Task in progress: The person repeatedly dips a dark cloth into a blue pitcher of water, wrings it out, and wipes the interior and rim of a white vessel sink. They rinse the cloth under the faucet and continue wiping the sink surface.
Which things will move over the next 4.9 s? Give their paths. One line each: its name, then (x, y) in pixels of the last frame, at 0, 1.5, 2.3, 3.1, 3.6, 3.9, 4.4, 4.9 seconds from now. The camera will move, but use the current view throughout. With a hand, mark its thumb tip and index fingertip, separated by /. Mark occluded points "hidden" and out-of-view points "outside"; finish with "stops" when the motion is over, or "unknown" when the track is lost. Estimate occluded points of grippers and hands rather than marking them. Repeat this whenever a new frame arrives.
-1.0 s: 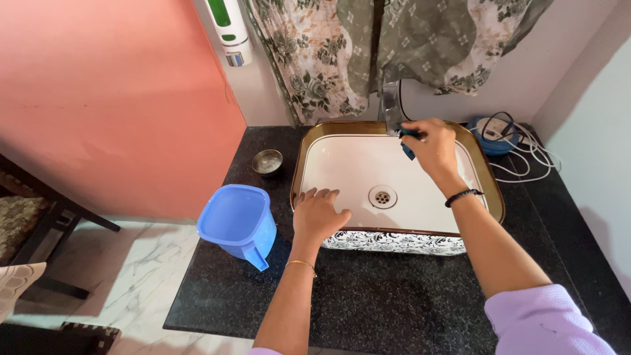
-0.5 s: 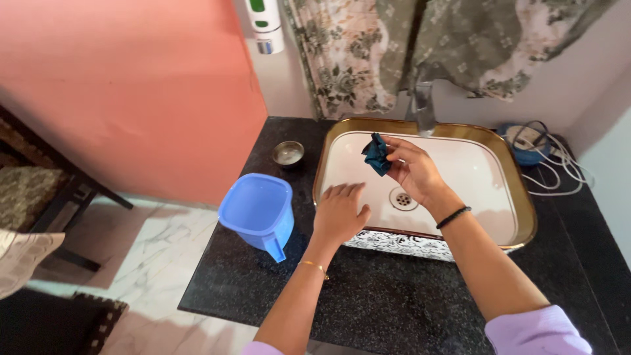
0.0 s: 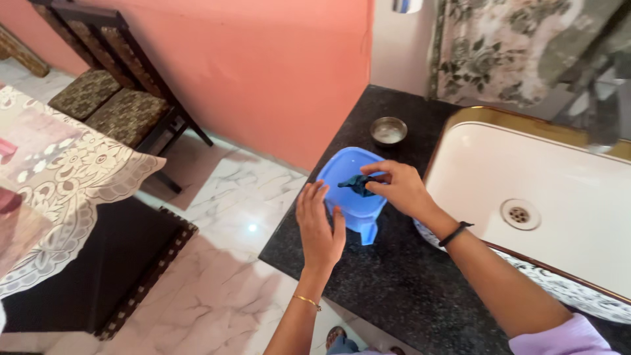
dark teal cloth: (359, 184) (351, 194) (347, 192) (354, 190) (341, 191) (345, 192) (348, 198) (351, 198)
left hand: (339, 207)/(327, 186) (341, 224)/(327, 194) stops
right hand: (369, 184)/(363, 168) (361, 187)/(358, 182) (354, 190)/(354, 175) (359, 188)/(357, 180) (349, 194)/(347, 187) (353, 188)/(352, 180) (360, 197)/(352, 192) (353, 199)/(354, 195)

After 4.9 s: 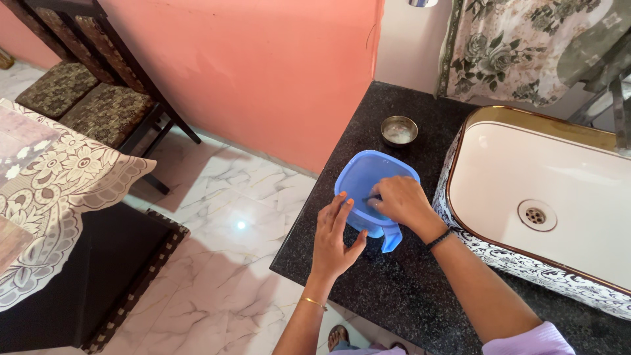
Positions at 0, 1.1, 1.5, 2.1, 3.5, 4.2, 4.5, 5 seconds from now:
dark teal cloth: (371, 201) (365, 190) (362, 191) (385, 155) (390, 161) stops
left hand: (365, 231)/(351, 200) (366, 234)/(350, 200) (358, 227)/(348, 200) (371, 192)/(372, 182) (386, 140)/(381, 149) (369, 137)/(373, 151) (371, 138)/(371, 155) (375, 141)/(370, 159)
right hand: (374, 203)/(374, 198) (375, 191)/(367, 189) (369, 190)/(362, 179) (394, 149)/(389, 138) (392, 141)/(388, 135) (406, 136)/(390, 150) (400, 136)/(392, 148) (404, 145)/(393, 151)

